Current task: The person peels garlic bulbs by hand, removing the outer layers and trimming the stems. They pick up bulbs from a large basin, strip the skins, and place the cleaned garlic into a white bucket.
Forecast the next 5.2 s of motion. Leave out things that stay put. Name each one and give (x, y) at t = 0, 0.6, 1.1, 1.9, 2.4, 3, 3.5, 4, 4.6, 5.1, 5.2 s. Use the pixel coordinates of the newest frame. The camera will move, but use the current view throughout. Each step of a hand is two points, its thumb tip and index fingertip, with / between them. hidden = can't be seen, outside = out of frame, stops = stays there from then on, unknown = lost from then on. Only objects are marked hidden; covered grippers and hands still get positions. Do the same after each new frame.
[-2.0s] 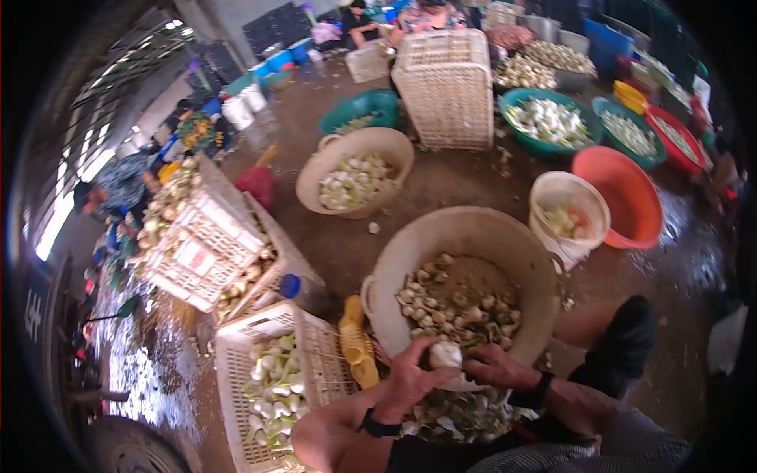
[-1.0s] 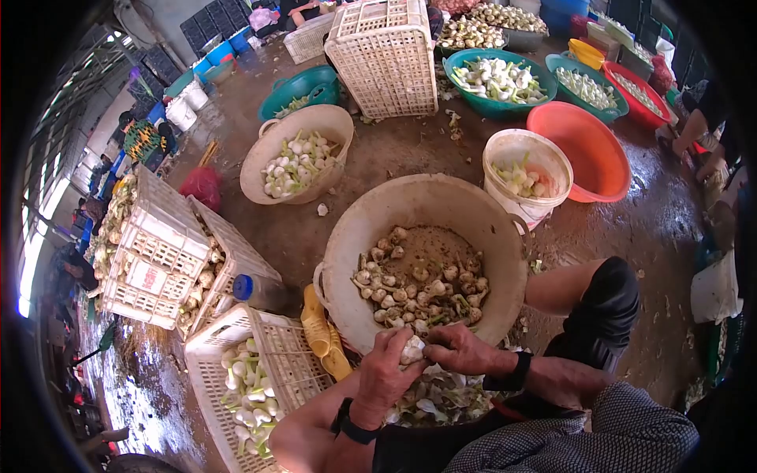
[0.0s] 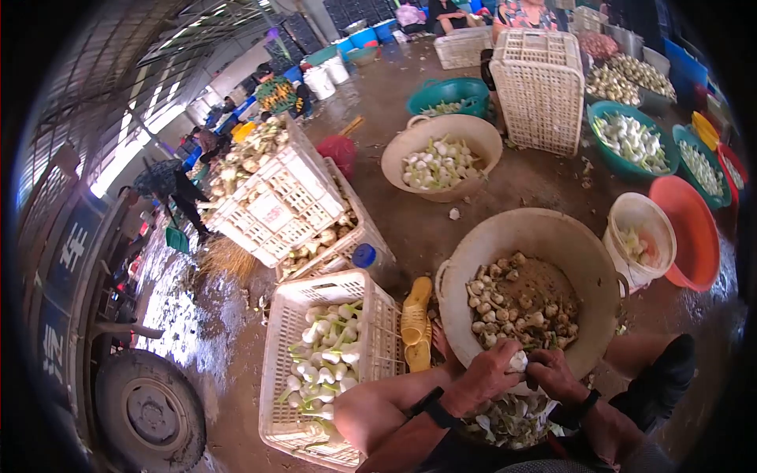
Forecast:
garlic bulb with green stem: (517, 361) (486, 343) (504, 349) (522, 367) (514, 356) (513, 355) (518, 355) (516, 350) (527, 355) (523, 357) (522, 359)
left hand: (519, 374)/(519, 342) (482, 343)/(499, 318) (498, 347)/(513, 330) (523, 377)/(531, 348) (518, 375)/(526, 344) (517, 369)/(520, 335) (516, 354)/(527, 335) (512, 344)/(520, 340) (520, 357)/(525, 351) (517, 375)/(518, 361) (514, 375)/(514, 364)
right hand: (530, 368)/(525, 373) (528, 365)/(523, 371) (541, 366)/(534, 371) (542, 350)/(548, 351) (538, 360)/(537, 370) (535, 363)/(531, 382) (555, 332)/(550, 344) (548, 338)/(548, 334) (550, 340)/(540, 340) (550, 338)/(542, 348) (548, 339)/(542, 349)

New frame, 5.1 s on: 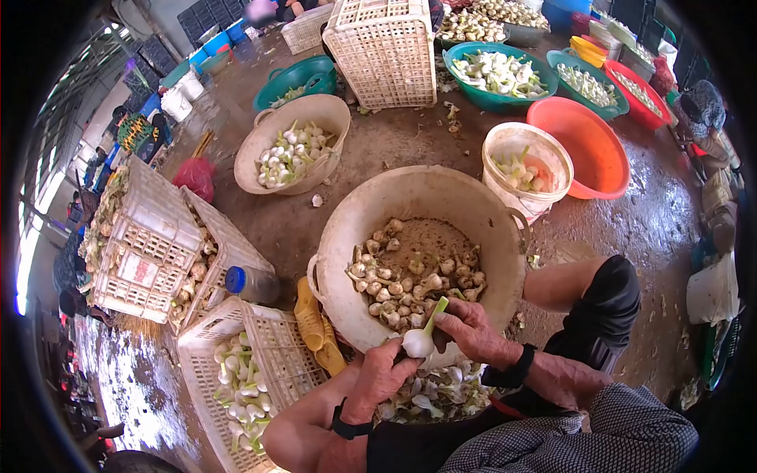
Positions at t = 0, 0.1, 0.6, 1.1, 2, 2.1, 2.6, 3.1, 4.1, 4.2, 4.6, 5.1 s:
garlic bulb with green stem: (418, 342) (418, 343) (432, 330) (425, 339) hidden hidden hidden hidden hidden hidden hidden hidden
garlic bulb with green stem: hidden hidden hidden hidden hidden hidden hidden (370, 331) (410, 343) (412, 344) (411, 345) (385, 350)
left hand: (420, 361)/(416, 344) (417, 361)/(414, 348) (440, 389)/(441, 371) (440, 403)/(438, 378) (173, 399)/(183, 353) (182, 391)/(195, 344) (223, 364)/(256, 332) (348, 336)/(353, 311) (416, 353)/(403, 330) (418, 354)/(406, 332) (412, 354)/(403, 332) (365, 350)/(380, 328)
right hand: (438, 315)/(435, 325) (437, 316)/(435, 327) (448, 299)/(441, 306) (441, 309)/(436, 318) (403, 279)/(407, 286) (393, 280)/(398, 279) (378, 260)/(383, 260) (402, 318)/(388, 322) (428, 345)/(426, 348) (431, 347)/(428, 347) (433, 347)/(427, 348) (438, 384)/(442, 376)

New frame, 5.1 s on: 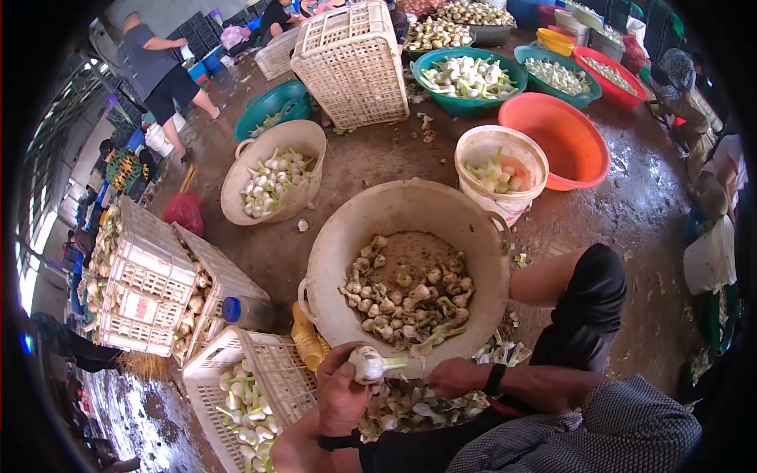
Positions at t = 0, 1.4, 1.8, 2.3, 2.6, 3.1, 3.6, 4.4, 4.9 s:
garlic bulb with green stem: (368, 363) (379, 357) (384, 355) (395, 361) (404, 374) (389, 366) (401, 352) (396, 379) (200, 385)
left hand: (348, 365)/(361, 343) (349, 348)/(372, 337) (380, 357)/(391, 344) (394, 359)/(399, 345) (405, 375)/(407, 347) (394, 383)/(392, 342) (400, 370)/(398, 338) (396, 399)/(407, 363) (193, 420)/(196, 367)
right hand: (434, 391)/(437, 382) (421, 364)/(420, 372) (424, 367)/(424, 373) (424, 353)/(417, 345) (428, 329)/(430, 320) (415, 371)/(418, 388) (419, 365)/(420, 376) (429, 370)/(422, 389) (426, 410)/(425, 407)

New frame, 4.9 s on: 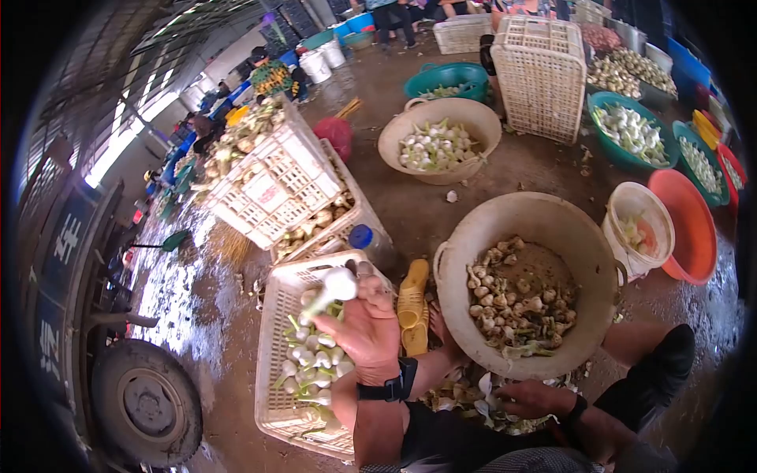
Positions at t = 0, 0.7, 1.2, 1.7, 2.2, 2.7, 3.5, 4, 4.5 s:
garlic bulb with green stem: hidden hidden hidden hidden (503, 308) (514, 327) (518, 337) (497, 333) (517, 340)
left hand: (306, 315)/(342, 266) (388, 307)/(414, 287) (425, 294)/(449, 285) (440, 282)/(464, 278) (493, 330)/(487, 301) (514, 335)/(510, 316) (519, 347)/(516, 327) (494, 321)/(509, 311) (508, 325)/(521, 321)
right hand: (504, 404)/(502, 402) (526, 309)/(529, 320) (527, 247)/(528, 241) (508, 272)/(504, 262) (511, 294)/(503, 301) (539, 330)/(528, 335) (533, 344)/(531, 346) (525, 370)/(521, 369) (540, 355)/(535, 362)

